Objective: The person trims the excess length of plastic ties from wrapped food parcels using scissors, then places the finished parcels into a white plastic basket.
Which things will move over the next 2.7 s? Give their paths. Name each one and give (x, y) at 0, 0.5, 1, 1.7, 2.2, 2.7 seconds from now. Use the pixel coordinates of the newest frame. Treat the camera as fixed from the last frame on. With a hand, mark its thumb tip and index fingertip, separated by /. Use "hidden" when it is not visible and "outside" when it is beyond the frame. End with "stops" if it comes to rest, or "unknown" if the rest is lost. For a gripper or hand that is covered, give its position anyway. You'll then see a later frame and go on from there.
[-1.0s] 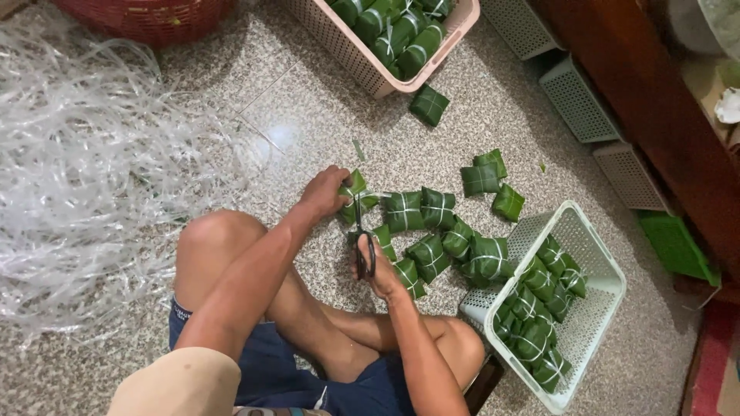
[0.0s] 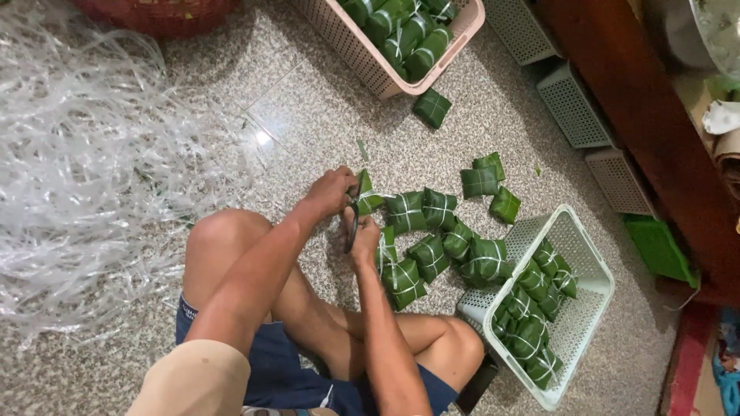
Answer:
black scissors: (354, 215) (379, 272) (387, 269) (347, 229) stops
green leaf-wrapped parcel: (364, 193) (360, 199) (357, 177) (340, 184) (334, 187) (342, 187)
left hand: (352, 200)/(355, 191) (353, 200)/(353, 175) (358, 193)/(355, 174) (338, 177)/(339, 170) (338, 182)/(330, 173) (341, 175)/(334, 180)
right hand: (346, 210)/(350, 228) (377, 259)/(376, 254) (396, 270)/(370, 273) (361, 229)/(337, 242) (356, 228)/(333, 239) (346, 224)/(335, 236)

